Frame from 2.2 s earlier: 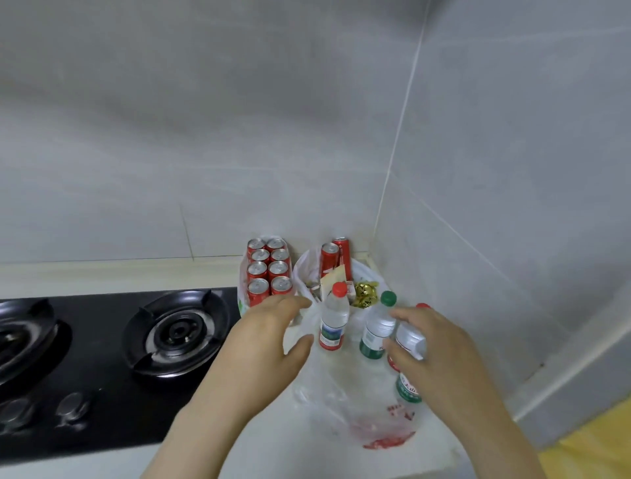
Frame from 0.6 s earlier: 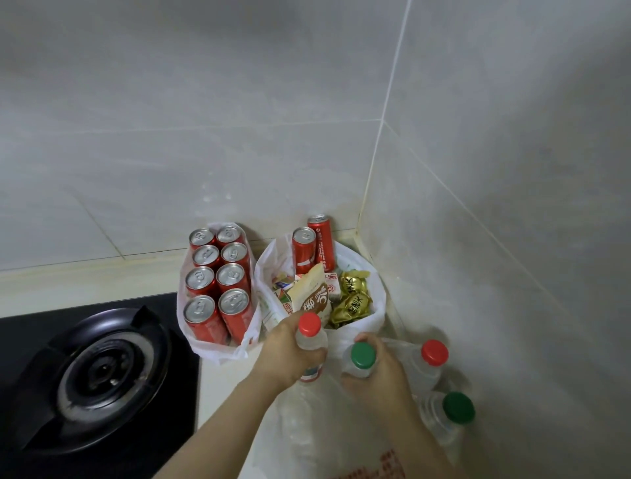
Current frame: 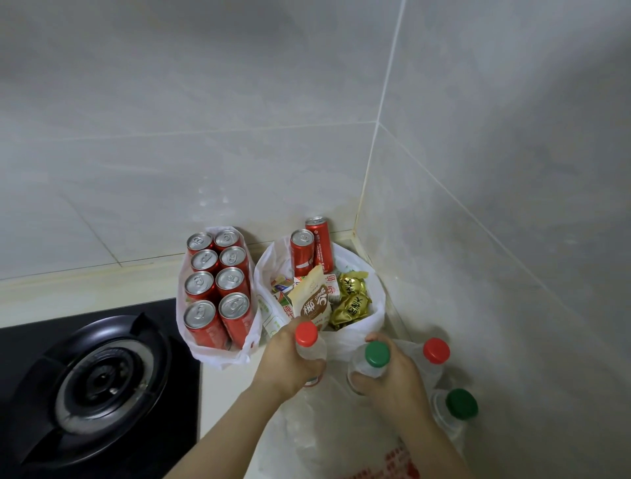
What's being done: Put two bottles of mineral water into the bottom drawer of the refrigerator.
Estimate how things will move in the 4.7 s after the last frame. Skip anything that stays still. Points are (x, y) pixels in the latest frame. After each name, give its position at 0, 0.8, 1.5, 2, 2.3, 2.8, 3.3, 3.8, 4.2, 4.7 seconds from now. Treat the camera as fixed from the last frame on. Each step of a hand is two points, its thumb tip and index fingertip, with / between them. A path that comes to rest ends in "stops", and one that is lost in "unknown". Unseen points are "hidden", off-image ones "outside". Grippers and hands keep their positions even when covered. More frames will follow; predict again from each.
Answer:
red-capped water bottle: (310, 354) (251, 302) hidden hidden hidden hidden hidden hidden hidden hidden
green-capped water bottle: (368, 366) (355, 299) outside hidden hidden hidden hidden hidden hidden hidden
left hand: (323, 359)/(317, 331) (269, 331)/(259, 278) unknown
right hand: (349, 375)/(359, 346) (339, 324)/(356, 282) unknown

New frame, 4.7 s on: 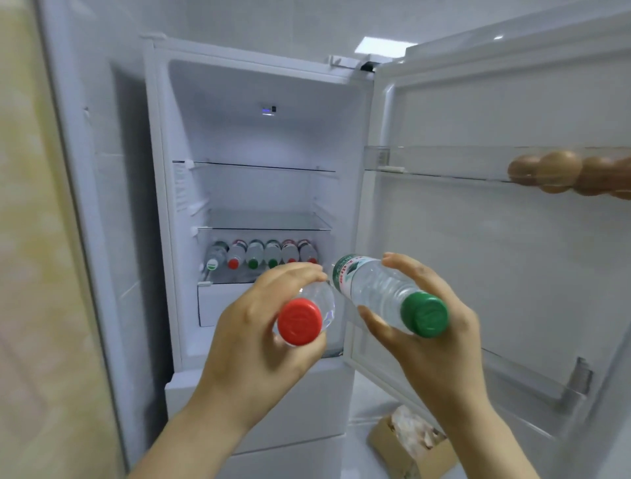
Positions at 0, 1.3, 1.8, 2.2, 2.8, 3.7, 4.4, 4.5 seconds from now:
red-capped water bottle: (308, 310) (268, 249) (262, 251) (265, 249) (265, 248) (265, 245) (264, 239) (263, 239)
green-capped water bottle: (381, 291) (293, 242) (281, 243) (283, 246) (284, 246) (284, 249) (283, 245) (283, 243)
left hand: (319, 331)/(327, 276) (270, 257)/(275, 236) (264, 258)/(269, 240) (268, 258)/(272, 238) (268, 263)/(274, 241) (270, 264)/(274, 241) (271, 256)/(271, 234) (271, 255)/(270, 233)
right hand: (361, 317)/(381, 266) (285, 251)/(292, 231) (273, 249)/(279, 232) (275, 252)/(280, 238) (276, 259)/(286, 242) (280, 267)/(285, 241) (280, 264)/(290, 239) (280, 265)/(291, 240)

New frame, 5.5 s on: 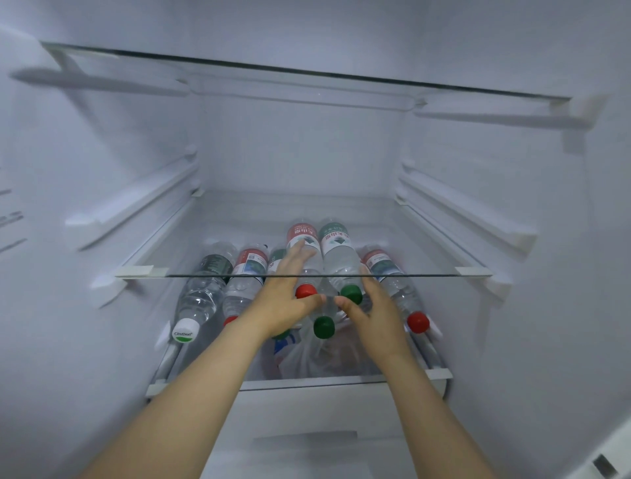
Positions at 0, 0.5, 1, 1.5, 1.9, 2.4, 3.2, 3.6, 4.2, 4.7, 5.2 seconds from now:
left hand: (326, 295)/(319, 245) (319, 309)/(293, 259) (306, 370)/(304, 313) outside unknown
right hand: (335, 294)/(352, 261) (342, 305)/(362, 268) (372, 382)/(374, 348) outside unknown

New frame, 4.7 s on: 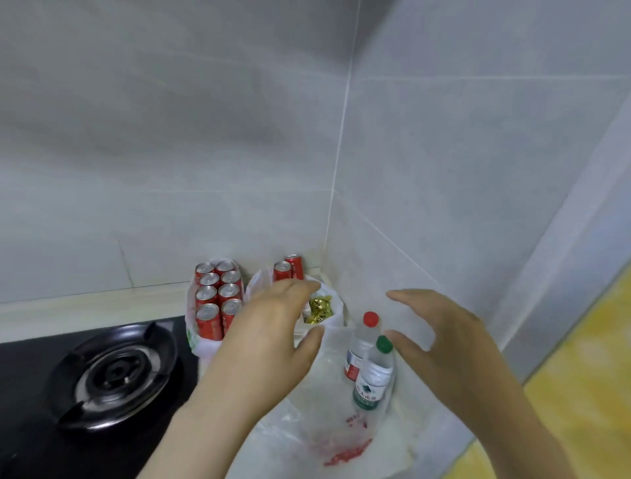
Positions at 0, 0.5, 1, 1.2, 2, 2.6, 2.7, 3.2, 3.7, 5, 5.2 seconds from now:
red-capped water bottle: (362, 347) (362, 347) (362, 347) (362, 347) (362, 342) (324, 348) (314, 355) (305, 368) (297, 372) (8, 92) outside
green-capped water bottle: (374, 374) (374, 374) (374, 374) (374, 374) (374, 369) (356, 370) (349, 372) (342, 376) (345, 375) (122, 93) (16, 95)
left hand: (326, 320)/(330, 276) (355, 318)/(356, 287) (357, 329)/(360, 302) (361, 327)/(363, 297) (373, 331)/(374, 321) (336, 337)/(334, 328) (329, 343)/(326, 334) (315, 356)/(313, 344) (310, 373)/(303, 346) (68, 114)/(14, 32) outside
right hand: (389, 338)/(385, 298) (390, 331)/(381, 308) (382, 345)/(380, 321) (377, 344)/(377, 336) (374, 351)/(377, 347) (354, 354)/(361, 347) (347, 357)/(354, 348) (336, 368)/(341, 349) (335, 374)/(341, 352) (100, 118)/(100, 46) (5, 134)/outside

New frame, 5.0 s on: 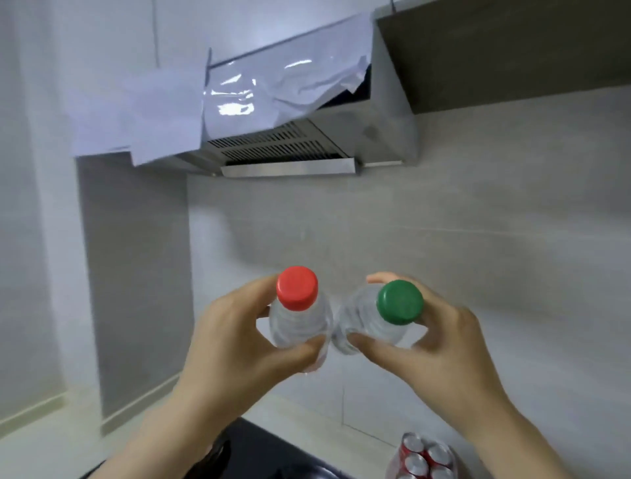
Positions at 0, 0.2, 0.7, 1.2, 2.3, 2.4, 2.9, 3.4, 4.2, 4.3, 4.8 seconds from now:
red-capped water bottle: (301, 321) (213, 345) hidden hidden hidden hidden hidden hidden hidden hidden hidden
green-capped water bottle: (372, 318) (304, 332) outside hidden hidden hidden hidden hidden hidden hidden hidden
left hand: (327, 349)/(316, 288) (247, 382)/(229, 308) unknown
right hand: (349, 348)/(365, 289) (283, 377)/(295, 302) unknown

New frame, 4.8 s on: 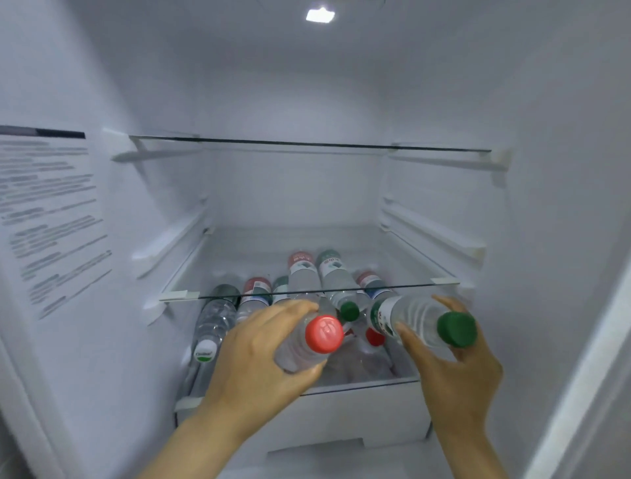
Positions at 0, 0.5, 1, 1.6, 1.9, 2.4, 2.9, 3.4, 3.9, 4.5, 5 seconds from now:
red-capped water bottle: (307, 338) (307, 335) (300, 338) (297, 340) (300, 345) (284, 338) (278, 316) (268, 314) (268, 308) (265, 294) (266, 283)
green-capped water bottle: (414, 321) (390, 311) (386, 305) (379, 290) (374, 281) stops
left hand: (329, 361)/(321, 308) (335, 355)/(322, 305) (326, 361)/(314, 306) (325, 362)/(312, 306) (328, 365)/(315, 308) (296, 349)/(291, 304) (268, 360)/(291, 307) (274, 353)/(278, 299) (271, 353)/(269, 300) (266, 343)/(263, 302) (260, 342)/(256, 300)
right hand: (397, 332)/(433, 299) (374, 335)/(403, 301) (382, 339)/(401, 304) (392, 319)/(401, 305) (395, 309)/(399, 297) (335, 317)/(329, 328) (303, 363)/(307, 340) (273, 369)/(274, 355) (275, 358)/(275, 347) (273, 337)/(274, 328) (273, 311)/(276, 313)

